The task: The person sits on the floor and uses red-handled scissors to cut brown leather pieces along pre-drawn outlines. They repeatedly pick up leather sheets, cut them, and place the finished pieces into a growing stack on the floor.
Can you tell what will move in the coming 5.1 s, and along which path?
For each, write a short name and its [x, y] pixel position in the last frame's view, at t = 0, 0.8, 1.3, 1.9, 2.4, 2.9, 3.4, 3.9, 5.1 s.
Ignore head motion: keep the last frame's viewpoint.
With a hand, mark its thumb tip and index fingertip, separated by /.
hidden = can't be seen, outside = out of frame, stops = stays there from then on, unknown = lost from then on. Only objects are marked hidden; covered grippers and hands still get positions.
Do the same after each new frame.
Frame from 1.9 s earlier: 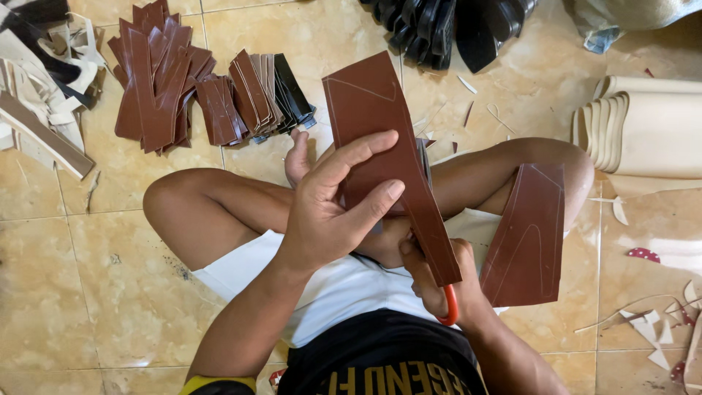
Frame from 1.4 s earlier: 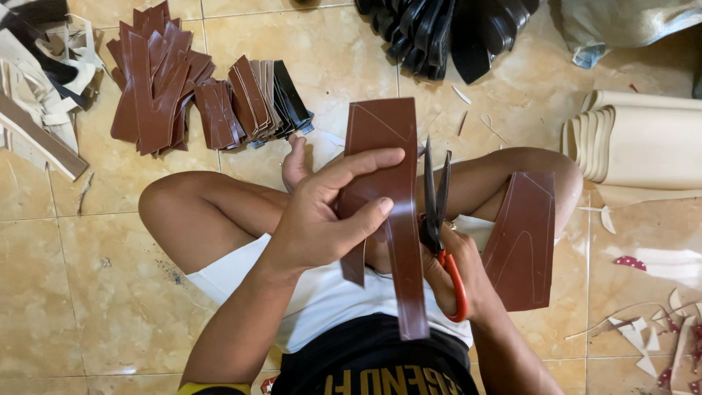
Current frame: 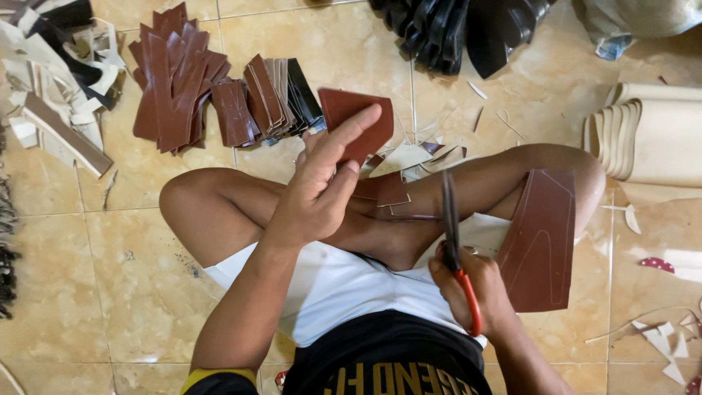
red-handled scissors: [457, 258] [430, 253] [430, 254] [433, 259] [447, 264] [446, 263] [462, 262] [637, 301] [475, 268]
brown leather piece with forked shape: [360, 126] [361, 142] [358, 140] [337, 141] [311, 159] [298, 145] [88, 96] [193, 95] [193, 95]
brown leather piece with drawn V outline: [540, 241] [540, 241] [540, 241] [540, 241] [540, 241] [540, 241] [540, 241] [540, 241] [439, 227]
left hand: [353, 168]/[372, 118] [391, 185]/[375, 138] [392, 190]/[377, 139] [390, 192]/[375, 142] [386, 196]/[390, 148] [373, 189]/[373, 141] [110, 104]/[84, 98] [433, 227]/[437, 205] [451, 221]/[462, 209]
right hand: [436, 262]/[440, 267] [412, 259]/[417, 266] [409, 259]/[416, 274] [415, 265]/[421, 281] [429, 273]/[451, 285] [431, 271]/[450, 284] [448, 282]/[452, 275] [613, 280]/[640, 292] [455, 273]/[471, 259]

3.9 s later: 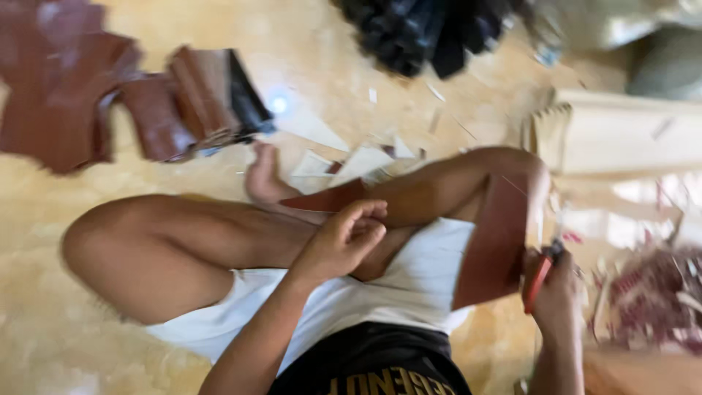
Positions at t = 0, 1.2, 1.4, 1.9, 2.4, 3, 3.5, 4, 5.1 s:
red-handled scissors: [545, 267] [426, 267] [428, 267] [439, 247] [410, 257] [407, 259] [406, 255] [409, 237] [435, 210]
brown leather piece with drawn V outline: [496, 244] [403, 245] [404, 250] [399, 219] [366, 155] [366, 150] [350, 133] [367, 145] [409, 227]
left hand: [381, 225]/[381, 200] [411, 235]/[418, 219] [413, 242]/[418, 228] [361, 162]/[358, 144] [375, 208]/[375, 162] [395, 224]/[397, 196] [376, 198]/[375, 156] [393, 222]/[392, 185] [394, 222]/[398, 187]
right hand: [528, 251]/[547, 258] [409, 276]/[421, 256] [412, 279]/[431, 268] [423, 254]/[432, 266] [394, 270]/[392, 258] [385, 262]/[389, 262] [387, 264]/[392, 273] [398, 273]/[396, 264] [405, 229]/[403, 217]

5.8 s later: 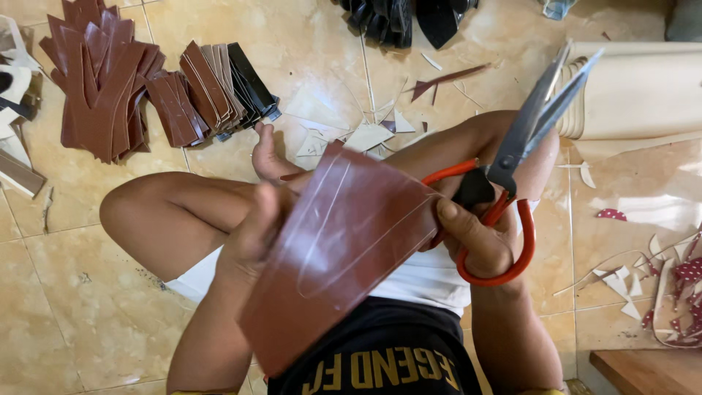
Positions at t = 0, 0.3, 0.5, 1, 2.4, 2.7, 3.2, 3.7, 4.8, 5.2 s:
red-handled scissors: [501, 178] [461, 200] [430, 224] [401, 242] [400, 230] [404, 219] [408, 223] [404, 260] [428, 280] [417, 210]
brown leather piece with drawn V outline: [338, 247] [404, 129] [388, 128] [380, 102] [371, 127] [375, 139] [373, 180] [365, 228] [390, 196] [400, 203]
left hand: [299, 191]/[358, 175] [381, 203]/[354, 143] [363, 173]/[354, 131] [366, 197]/[354, 118] [365, 178]/[349, 104] [378, 187]/[342, 112] [364, 179]/[362, 143] [301, 221]/[332, 185] [380, 249]/[356, 166] [385, 222]/[360, 158]
right hand: [447, 203]/[438, 208] [399, 214]/[387, 207] [399, 233]/[395, 230] [379, 253]/[385, 243] [388, 252]/[387, 247] [382, 246]/[392, 242] [388, 244]/[383, 228] [397, 287]/[399, 290] [398, 297]/[397, 294] [375, 241]/[382, 231]

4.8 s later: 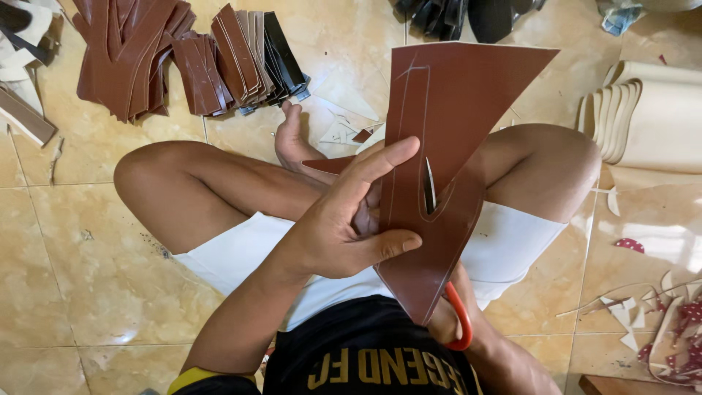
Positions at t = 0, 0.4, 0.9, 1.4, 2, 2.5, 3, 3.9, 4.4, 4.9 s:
red-handled scissors: [445, 274] [448, 202] [433, 218] [435, 227] [463, 228] [431, 231] [423, 230] [426, 229] [445, 207] [444, 235]
brown leather piece with drawn V outline: [441, 187] [450, 195] [433, 218] [388, 250] [373, 220] [301, 105] [359, 93] [379, 79] [407, 79] [382, 122]
left hand: [419, 242]/[409, 149] [427, 213]/[414, 140] [413, 201]/[406, 137] [388, 205]/[397, 150] [358, 184]/[346, 111] [353, 150]/[345, 122] [386, 155]/[354, 113] [403, 166]/[391, 105] [428, 190]/[425, 127] [399, 152]/[391, 106]
right hand: [413, 288]/[411, 284] [399, 228]/[407, 219] [400, 229]/[406, 206] [413, 258]/[410, 239] [447, 244]/[452, 256] [412, 241]/[415, 250] [404, 244]/[405, 240] [404, 235]/[410, 255] [416, 212]/[422, 231] [412, 246]/[413, 257]

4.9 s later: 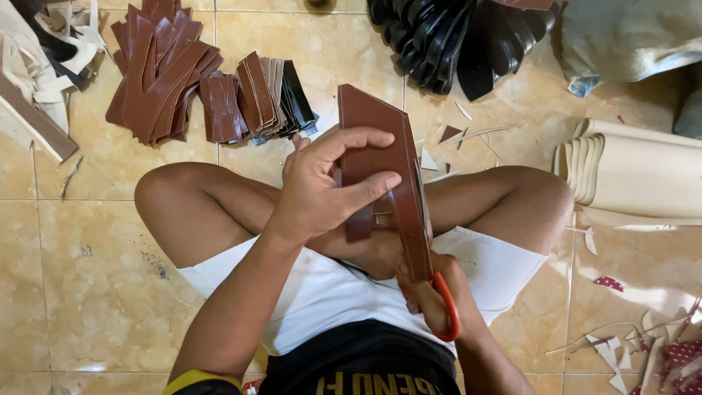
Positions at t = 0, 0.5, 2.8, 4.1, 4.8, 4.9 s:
red-handled scissors: [432, 263] [444, 230] hidden [391, 118] [384, 189] [390, 190]
brown leather piece with drawn V outline: [382, 159] [408, 189] hidden [198, 145] [343, 62] [350, 61]
left hand: [395, 184]/[389, 147] [423, 210]/[426, 165] [644, 65]/[657, 54] [180, 159]/[158, 111] [336, 45]/[337, 25] [346, 44]/[346, 21]
right hand: [403, 273]/[405, 285] [413, 242]/[415, 236] [543, 187]/[540, 203] [353, 145]/[383, 119] [367, 207]/[372, 206] [373, 210]/[381, 211]

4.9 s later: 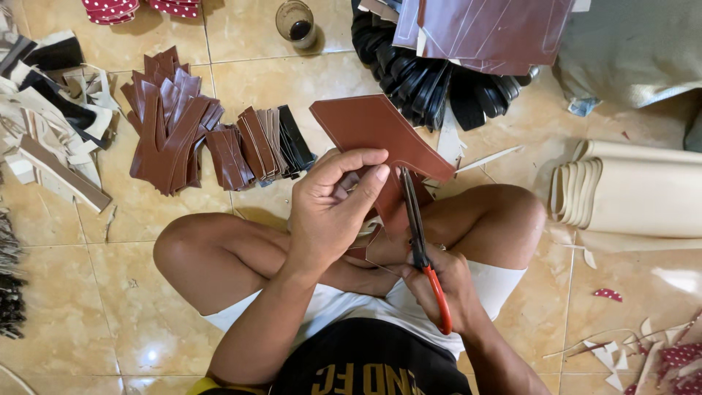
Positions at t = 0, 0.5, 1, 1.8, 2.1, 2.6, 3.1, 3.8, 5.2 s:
red-handled scissors: [421, 252] [427, 248] [429, 255] [446, 259] [429, 241] [439, 236] [497, 271] [500, 270] [489, 331]
brown leather piece with drawn V outline: [378, 139] [391, 139] [397, 137] [402, 152] [265, 118] [182, 128] stops
rectangular brown leather sheet with outlines: [496, 29] [496, 29] [496, 29] [496, 29] [496, 29] [496, 29] [496, 29] [480, 16] [482, 197]
left hand: [382, 175]/[381, 156] [394, 175]/[393, 156] [392, 183]/[400, 152] [377, 199]/[386, 172] [243, 156]/[228, 131] [184, 168]/[172, 152] [389, 241]/[400, 226] [443, 29]/outside [487, 238]/[488, 205]
right hand: [408, 271]/[415, 271] [415, 265]/[421, 268] [414, 268]/[417, 263] [432, 263]/[451, 276] [422, 253]/[432, 255] [428, 245]/[433, 237] [480, 273]/[489, 280] [486, 265]/[487, 274] [476, 341]/[471, 333]

